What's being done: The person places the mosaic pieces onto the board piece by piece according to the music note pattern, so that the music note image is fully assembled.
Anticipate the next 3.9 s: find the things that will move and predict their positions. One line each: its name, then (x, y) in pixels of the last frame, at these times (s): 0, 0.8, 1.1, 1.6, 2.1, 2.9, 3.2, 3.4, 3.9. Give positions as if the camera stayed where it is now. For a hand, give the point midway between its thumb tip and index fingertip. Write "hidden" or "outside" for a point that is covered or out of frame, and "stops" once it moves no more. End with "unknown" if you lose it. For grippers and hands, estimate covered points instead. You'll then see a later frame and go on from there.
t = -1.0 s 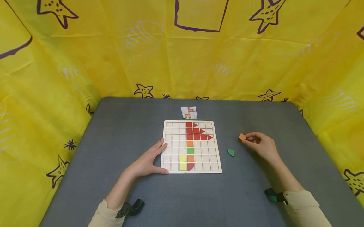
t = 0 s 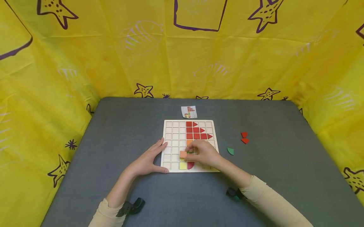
orange square tile: (183, 154) (175, 157) stops
green quarter-circle tile: (231, 151) (231, 151) (231, 151) (231, 151) (231, 151) (206, 153) (190, 158) (181, 162) (176, 165)
right hand: (183, 157) (176, 159) (192, 155) (227, 150) (232, 154) (206, 156) (190, 162) (181, 166) (175, 167)

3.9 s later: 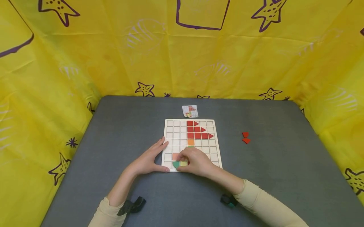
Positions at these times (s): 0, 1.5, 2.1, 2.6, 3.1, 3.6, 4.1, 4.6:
red quarter-circle tile: (246, 141) hidden (245, 141) (244, 141) (240, 141) (238, 141) (218, 138) (188, 146)
right hand: (176, 167) (239, 142) (246, 145) (245, 144) (241, 144) (238, 143) (217, 141) (187, 148)

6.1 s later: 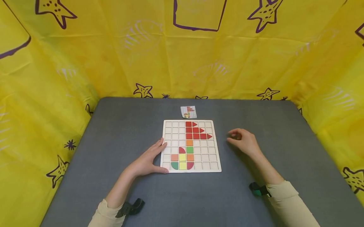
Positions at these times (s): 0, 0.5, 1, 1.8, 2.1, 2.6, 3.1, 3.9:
red quarter-circle tile: (244, 135) (243, 135) (236, 135) (234, 136) (232, 137) (227, 136) (200, 142) (176, 150)
right hand: (227, 137) (245, 136) (239, 138) (234, 137) (234, 137) (227, 138) (201, 143) (175, 152)

